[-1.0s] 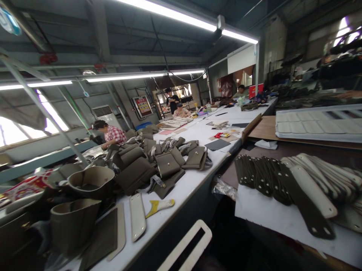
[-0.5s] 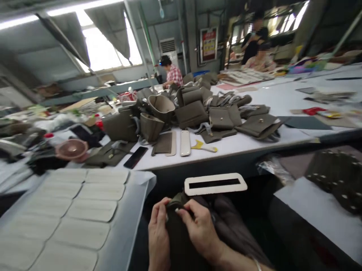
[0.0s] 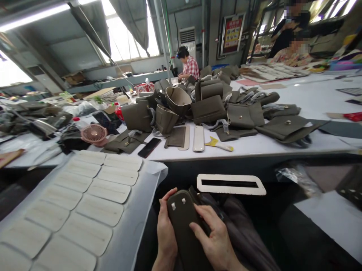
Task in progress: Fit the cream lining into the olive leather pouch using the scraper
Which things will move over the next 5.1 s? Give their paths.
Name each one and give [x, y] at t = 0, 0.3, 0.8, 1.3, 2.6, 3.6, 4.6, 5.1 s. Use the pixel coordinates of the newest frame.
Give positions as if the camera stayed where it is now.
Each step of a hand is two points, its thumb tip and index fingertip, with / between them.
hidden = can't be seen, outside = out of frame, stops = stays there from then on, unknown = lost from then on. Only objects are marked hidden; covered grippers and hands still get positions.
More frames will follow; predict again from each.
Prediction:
olive leather pouch: [189, 230] [188, 232] [188, 234] [187, 233] [184, 234] [184, 235] [187, 237] [190, 240]
left hand: [164, 199]/[174, 191] [170, 216]/[167, 197] [183, 223]/[167, 205] [179, 222]/[165, 203] [162, 205]/[181, 197] [180, 211]/[184, 195] [188, 209]/[190, 196] [188, 210]/[190, 198]
right hand: [194, 223]/[191, 207] [195, 219]/[193, 204] [193, 221]/[192, 204] [194, 223]/[192, 205] [193, 218]/[180, 219] [193, 212]/[187, 222] [200, 226]/[187, 222] [202, 242]/[190, 233]

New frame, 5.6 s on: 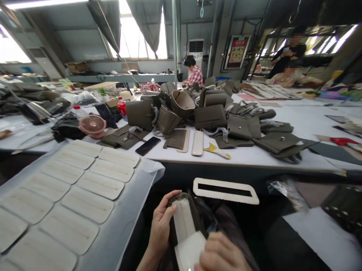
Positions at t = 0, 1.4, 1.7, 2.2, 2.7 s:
olive leather pouch: [184, 226] [190, 228] [190, 230] [187, 234] [185, 233]
olive base panel with metal studs: [191, 254] [187, 229] [188, 230] [186, 234] [185, 229]
left hand: [175, 202]/[179, 193] [171, 198]/[175, 195] [172, 198]/[176, 196] [174, 198]/[180, 195] [178, 214]/[171, 198]
right hand: [199, 260]/[194, 267] [192, 225]/[195, 214] [189, 217]/[189, 198] [185, 200]/[179, 195] [186, 207]/[186, 192]

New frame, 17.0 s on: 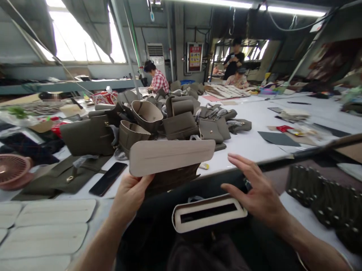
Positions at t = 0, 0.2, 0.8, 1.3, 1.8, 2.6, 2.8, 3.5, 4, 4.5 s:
olive leather pouch: [210, 227] [210, 227] [210, 227] [207, 230] [208, 229] [210, 227] [209, 228] [208, 235] stops
cream lining with dark divider: [172, 160] [190, 167] [210, 186] [205, 199] [207, 202] [203, 196] [210, 193] [208, 215] [206, 210] [207, 210]
left hand: [157, 169]/[159, 162] [180, 187]/[180, 176] [187, 205]/[187, 209] [189, 217]/[193, 215] unknown
right hand: [226, 182]/[228, 160] [209, 176]/[211, 144] [219, 201]/[223, 168] [223, 211]/[215, 183] [229, 210]/[210, 183] [221, 209]/[202, 180] [228, 205]/[209, 179] [228, 227]/[205, 214] [207, 211]/[199, 205] [203, 217]/[185, 214]

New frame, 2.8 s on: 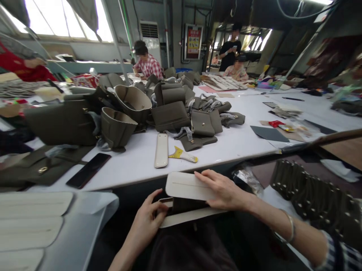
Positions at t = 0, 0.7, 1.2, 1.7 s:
cream lining with dark divider: [193, 188] [188, 211] [188, 205] [189, 205]
left hand: [165, 210]/[169, 211] [152, 209]/[165, 199] [151, 209]/[162, 198] [154, 211]/[164, 199]
right hand: [210, 200]/[193, 174] [208, 222]/[186, 209] [189, 206]/[182, 200] [184, 212]/[165, 210]

